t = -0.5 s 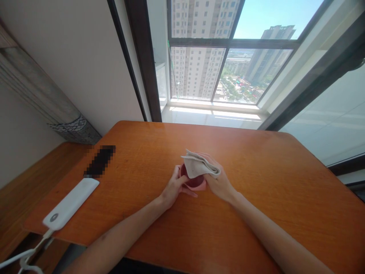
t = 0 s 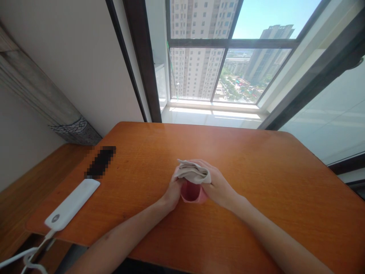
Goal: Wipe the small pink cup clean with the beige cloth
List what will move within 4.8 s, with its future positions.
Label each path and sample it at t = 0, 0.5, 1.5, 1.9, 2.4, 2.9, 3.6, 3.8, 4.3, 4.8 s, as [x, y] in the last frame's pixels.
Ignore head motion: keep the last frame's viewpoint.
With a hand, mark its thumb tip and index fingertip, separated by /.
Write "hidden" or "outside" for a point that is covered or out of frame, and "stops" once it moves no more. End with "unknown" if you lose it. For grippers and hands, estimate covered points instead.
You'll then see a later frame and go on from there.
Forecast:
small pink cup: [193, 189] [179, 177] [195, 183] [183, 175] [202, 187] [196, 183] [190, 177] [194, 180] [188, 177] [198, 192]
beige cloth: [192, 172] [188, 177] [197, 168] [191, 172] [201, 172] [197, 166] [198, 165] [200, 163] [198, 162] [197, 160]
left hand: [191, 173]/[191, 168] [185, 167]/[187, 163] [194, 173]/[195, 168] [187, 167]/[189, 164] [199, 185]/[201, 171] [195, 175]/[195, 165] [183, 164]/[187, 161] [177, 160]/[195, 163] [175, 163]/[189, 159] [212, 217]/[194, 173]
right hand: [194, 174]/[183, 165] [189, 187]/[194, 166] [197, 169]/[188, 159] [192, 180]/[197, 160] [201, 169]/[189, 164] [201, 167]/[190, 158] [201, 169]/[201, 155] [206, 161]/[197, 158] [206, 162]/[197, 161] [203, 161]/[193, 165]

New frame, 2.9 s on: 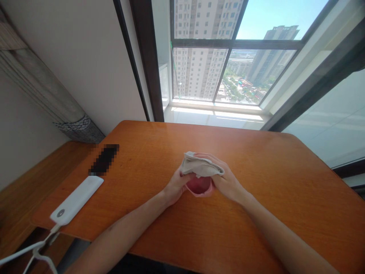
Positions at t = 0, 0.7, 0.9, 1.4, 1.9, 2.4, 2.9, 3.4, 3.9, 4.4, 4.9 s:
small pink cup: [199, 182] [193, 176] [197, 179] [191, 176] [202, 190] [182, 171] [188, 182] [193, 193] [185, 178] [180, 173] [191, 166]
beige cloth: [201, 165] [201, 164] [203, 162] [201, 161] [201, 159] [196, 163] [180, 186] [193, 173] [207, 158] [196, 184] [205, 180]
left hand: [198, 174]/[198, 165] [186, 163]/[190, 160] [180, 159]/[198, 163] [178, 161]/[192, 159] [215, 216]/[198, 171] [195, 180]/[170, 156] unknown
right hand: [205, 166]/[194, 157] [204, 168]/[204, 155] [210, 160]/[200, 157] [210, 162]/[200, 160] [206, 160]/[196, 164] [197, 171]/[191, 166] [187, 199]/[185, 175] [196, 178]/[190, 157] [211, 156]/[206, 156] [190, 187]/[179, 191] [205, 177]/[197, 184]

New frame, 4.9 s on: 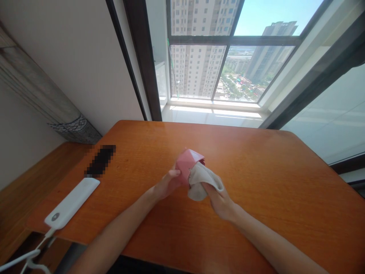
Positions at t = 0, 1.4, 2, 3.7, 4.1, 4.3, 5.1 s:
small pink cup: [189, 166] [187, 174] [189, 176] [188, 166] [186, 167] [183, 164] [178, 159]
beige cloth: [202, 180] [195, 197] [194, 210] hidden [202, 168] [208, 165] [210, 165]
left hand: [180, 170]/[190, 160] [187, 171]/[191, 159] [170, 165]/[194, 158] [195, 181]/[180, 156] [190, 181]/[184, 152] [187, 175]/[184, 157] [182, 165]/[176, 152]
right hand: [202, 177]/[195, 184] [193, 197]/[188, 198] [196, 210]/[189, 204] unknown

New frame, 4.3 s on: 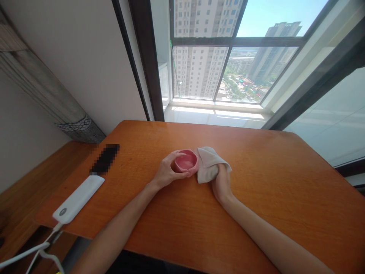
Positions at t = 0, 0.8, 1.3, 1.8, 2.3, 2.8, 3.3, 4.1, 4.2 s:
small pink cup: [185, 163] [180, 159] [180, 158] [180, 158] [180, 158] [200, 150] [268, 154] [264, 156] [264, 156]
beige cloth: [211, 163] [212, 163] [212, 163] [209, 161] [196, 163] stops
left hand: [190, 174]/[186, 156] [184, 165]/[179, 151] [184, 165]/[179, 152] [185, 165]/[180, 153] [177, 158]/[174, 148] [164, 151]/[166, 145] [168, 153]/[171, 149] stops
right hand: [218, 160]/[209, 155] [202, 174]/[199, 156] [203, 174]/[198, 157] [206, 172]/[199, 158] [185, 170]/[183, 158] [199, 163]/[207, 160] [260, 158]/[271, 158] [257, 161]/[280, 149] [245, 161]/[249, 150]

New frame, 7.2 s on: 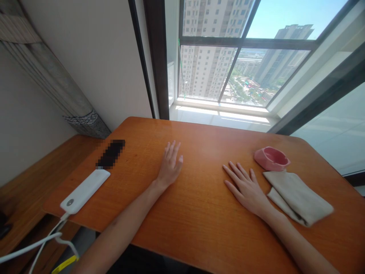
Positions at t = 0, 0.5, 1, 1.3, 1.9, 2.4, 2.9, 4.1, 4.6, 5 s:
small pink cup: [271, 160] [271, 160] [271, 160] [271, 160] [259, 151] [201, 162] stops
beige cloth: [298, 197] [298, 197] [298, 197] [298, 197] [298, 197] [298, 197] [298, 197] hidden [294, 201] [286, 183]
left hand: [182, 157]/[182, 145] [189, 166]/[188, 146] [182, 158]/[175, 171] [182, 158]/[175, 169] [182, 158]/[174, 168] [183, 158]/[175, 169] [183, 159]/[176, 171] stops
right hand: [226, 182]/[223, 167] [226, 182]/[223, 167] [227, 182]/[224, 169] [263, 162]/[269, 151] [259, 160]/[258, 159] [210, 171]/[204, 173] [216, 174]/[212, 161] unknown

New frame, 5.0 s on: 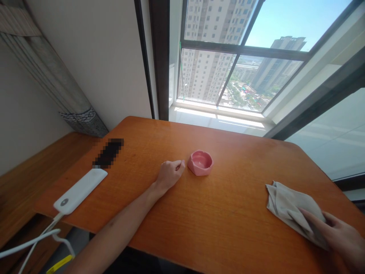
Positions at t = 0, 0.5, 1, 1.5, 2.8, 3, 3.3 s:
small pink cup: [200, 163] [200, 163] [199, 165] [198, 173] [197, 170] [196, 168] [194, 164]
beige cloth: [281, 186] [269, 153] [198, 161] [198, 172] [211, 155] [209, 156] [207, 155]
left hand: [184, 161]/[176, 173] [195, 172]/[193, 159] [198, 181]/[190, 153] [200, 190]/[192, 149] [189, 180]/[198, 178] [195, 179]/[197, 179] [200, 178]/[200, 176]

